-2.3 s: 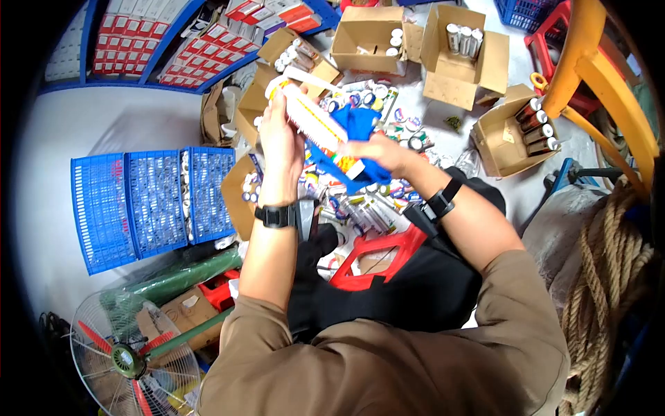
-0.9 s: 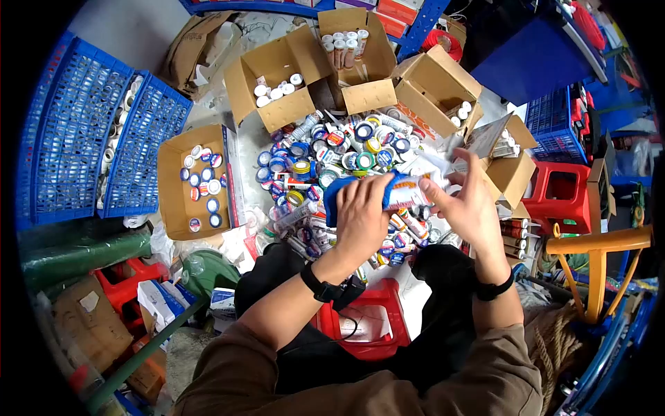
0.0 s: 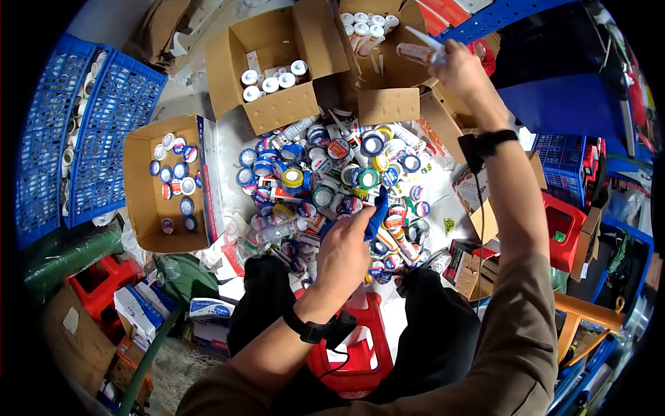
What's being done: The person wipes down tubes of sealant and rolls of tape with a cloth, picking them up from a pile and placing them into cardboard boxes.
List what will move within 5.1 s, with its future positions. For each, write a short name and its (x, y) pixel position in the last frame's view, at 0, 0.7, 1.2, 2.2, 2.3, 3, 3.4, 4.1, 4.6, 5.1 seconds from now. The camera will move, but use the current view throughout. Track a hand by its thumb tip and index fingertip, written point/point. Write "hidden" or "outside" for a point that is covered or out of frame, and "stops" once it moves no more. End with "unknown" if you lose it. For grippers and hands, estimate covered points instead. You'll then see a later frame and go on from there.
blue cloth: (376, 213) (337, 238) (331, 231) (337, 229) (338, 229) (339, 231) (340, 231) (354, 224) (327, 253) (399, 382)
white and orange sealant tube: (420, 54) (385, 47) (381, 58) (381, 43) stops
tape roll with red and white label: (338, 149) (338, 149) (338, 149) (338, 149) (338, 149) (338, 149) (338, 149) (339, 149) (404, 193) (379, 376)
left hand: (361, 236)/(371, 206) (345, 256)/(356, 231) (341, 251)/(355, 228) (348, 249)/(359, 228) (350, 250)/(360, 229) (357, 255)/(363, 229) (361, 257)/(365, 228) (358, 251)/(361, 214) (321, 281)/(313, 229) (316, 385)/(395, 362)
right hand: (434, 66)/(443, 48) (390, 38)/(402, 36) (391, 49)/(395, 42) (390, 40)/(395, 27) (390, 36)/(395, 27) (382, 44)/(386, 31) (380, 44)/(395, 26) (336, 164)/(346, 140) (395, 228)/(421, 171) (380, 414)/outside

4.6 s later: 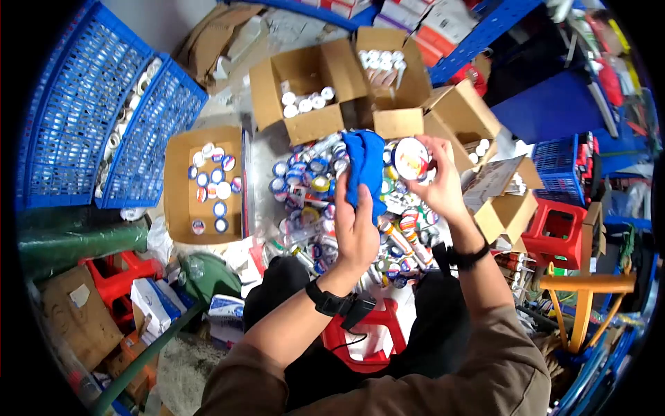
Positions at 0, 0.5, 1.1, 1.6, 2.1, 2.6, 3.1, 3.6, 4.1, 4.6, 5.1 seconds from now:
blue cloth: (365, 170) (421, 235) (348, 247) (334, 292) (211, 221) (189, 221) (206, 210) (216, 205) (259, 211) (428, 312) outside
tape roll with red and white label: (410, 159) (406, 291) (339, 289) (324, 256) (316, 237) hidden hidden hidden hidden hidden hidden
giraffe-print sealant tube: hidden hidden hidden hidden hidden hidden hidden hidden (322, 230) (542, 324) outside
left hand: (362, 182)/(355, 160) (363, 228)/(414, 209) (304, 222)/(342, 229) (359, 346)/(379, 296) (165, 219)/(190, 193) (170, 207)/(166, 198) (191, 206)/(192, 193) (201, 198)/(203, 188) (253, 194)/(261, 176) (406, 332)/(427, 267) outside/(464, 381)
right hand: (405, 177)/(418, 138) (411, 309)/(424, 266) (351, 320)/(362, 283) (363, 296)/(399, 249) (319, 217)/(309, 218) (285, 222)/(293, 213) (305, 265)/(299, 252) (294, 251)/(295, 242) (333, 231)/(346, 217) (551, 344)/(583, 327) unknown

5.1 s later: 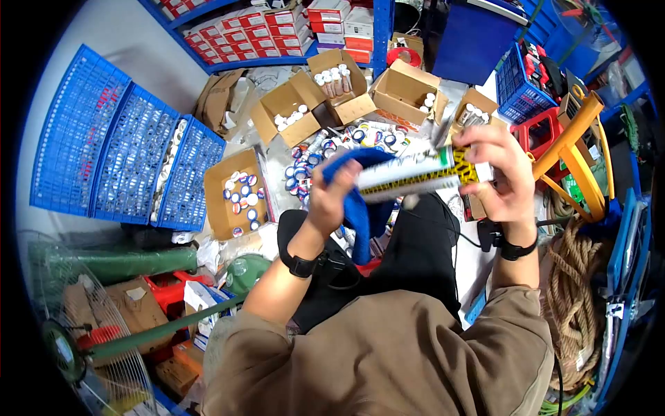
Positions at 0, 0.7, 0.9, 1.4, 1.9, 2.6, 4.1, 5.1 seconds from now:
blue cloth: (362, 203) (359, 206) (292, 180) (368, 237) (383, 299) (371, 290) (340, 252) (358, 147)
giraffe-print sealant tube: (418, 174) (336, 165) (328, 181) (375, 178) (426, 224) (409, 214) (503, 95) (422, 81)
left hand: (350, 170)/(353, 158) (298, 180)/(330, 146) (226, 166)/(294, 130) (400, 227)/(374, 178) (372, 244)/(415, 246) (326, 235)/(384, 225) (287, 222)/(343, 203) (356, 135)/(361, 136)
right hand: (460, 186)/(467, 153) (403, 180)/(370, 218) (366, 229)/(382, 208) (433, 185)/(424, 149) (483, 190)/(454, 139) (485, 146)/(454, 128) (571, 101)/(557, 85) (428, 76)/(427, 68)

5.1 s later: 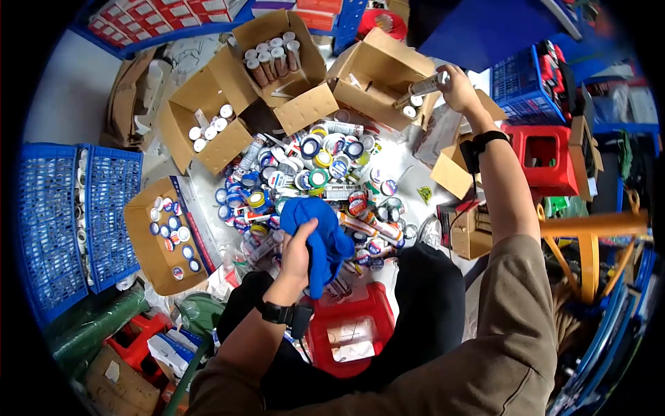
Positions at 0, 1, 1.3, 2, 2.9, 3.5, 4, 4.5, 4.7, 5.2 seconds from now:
blue cloth: (318, 239) (350, 225) (350, 217) (355, 217) (328, 228) (281, 236) (311, 290) (293, 324) (315, 349) (246, 383)
giraffe-print sealant tube: (427, 86) (404, 88) stops
blue tape roll with red and orange label: (357, 202) (357, 202) (357, 202) (357, 202) (357, 202) (357, 199) (371, 250) (307, 333) (367, 326) (288, 393)
left hand: (312, 217)/(320, 210) (348, 215)/(346, 211) (350, 207)/(352, 206) (354, 206)/(355, 205) (314, 229)/(325, 216) (273, 238)/(274, 219) (286, 298)/(315, 252) (261, 309)/(309, 312) (295, 346)/(301, 314) (219, 384)/(249, 371)
right hand: (439, 79)/(438, 64) (409, 86)/(409, 83) (407, 80)/(406, 80) (404, 90)/(410, 82) (385, 168)/(387, 160) (350, 210)/(368, 197) (362, 275)/(370, 216) (315, 359)/(292, 347) (375, 324)/(386, 314) (291, 400)/(286, 403)

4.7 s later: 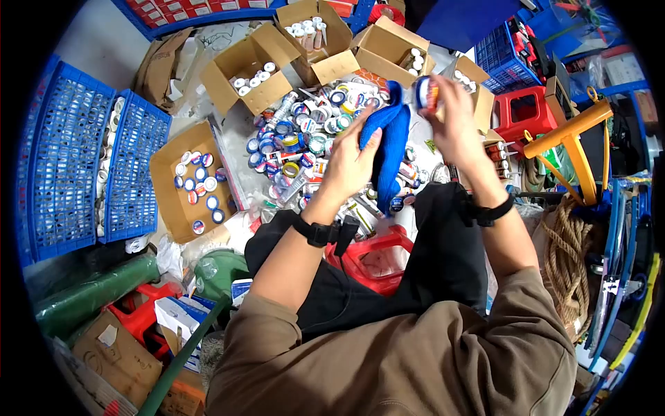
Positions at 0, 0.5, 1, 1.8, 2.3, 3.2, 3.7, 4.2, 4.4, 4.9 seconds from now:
blue cloth: (388, 146) (347, 125) (361, 130) (337, 168) (311, 135) (359, 155) (409, 141) (459, 114) (463, 118) (464, 127)
blue tape roll with red and orange label: (426, 96) (385, 130) (354, 162) (321, 132) (172, 201) hidden hidden hidden hidden hidden
yellow striped tape roll: hidden hidden hidden hidden hidden hidden hidden (343, 197) (342, 202) (382, 166)
left hand: (377, 125)/(376, 115) (319, 128)/(355, 105) (321, 127)/(367, 120) (312, 127)/(330, 121) (314, 149)/(306, 112) (330, 141)/(307, 112) (340, 133)/(341, 125) (339, 200)/(334, 193) (336, 205)/(336, 197) (378, 164)/(372, 168)
right hand: (429, 109)/(435, 74) (384, 154)/(394, 107) (364, 187)/(349, 141) (304, 156)/(318, 111) (267, 84)/(275, 53) (371, 128)/(372, 107) (420, 128)/(410, 121) (479, 111)/(467, 101) (488, 115)/(474, 104) (480, 124)/(470, 120)

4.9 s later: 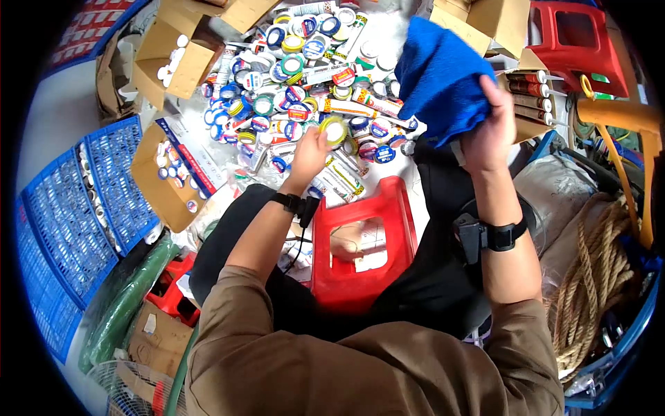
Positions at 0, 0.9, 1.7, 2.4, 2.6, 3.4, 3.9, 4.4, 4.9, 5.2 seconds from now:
blue cloth: (445, 81) (481, 166) (460, 175) (439, 125) (447, 152) (409, 91) (503, 79) (492, 85) (472, 108) (387, 179)
yellow striped tape roll: (334, 131) (478, 159) (447, 172) (435, 167) (436, 183) (161, 210) hidden hidden hidden hidden
blue tape roll with red label: (315, 193) (315, 193) (315, 193) (315, 193) (315, 193) (315, 193) (315, 193) (316, 178) (318, 154) (338, 166)
left hand: (327, 131)/(322, 134) (434, 167)/(470, 133) (419, 159)/(463, 130) (435, 159)/(408, 102) (456, 171)/(428, 115) (146, 228)/(160, 214) (312, 176)/(309, 178) (327, 185)/(319, 181) (312, 150)/(309, 153) (374, 157)/(370, 128)
right hand: (485, 75)/(461, 63) (521, 131)/(488, 114) (489, 137)/(447, 137) (463, 97)/(427, 97) (491, 125)/(440, 96) (487, 71)/(422, 38) (548, 86)/(520, 40) (543, 88)/(507, 49) (539, 105)/(514, 73) (372, 208)/(367, 147)

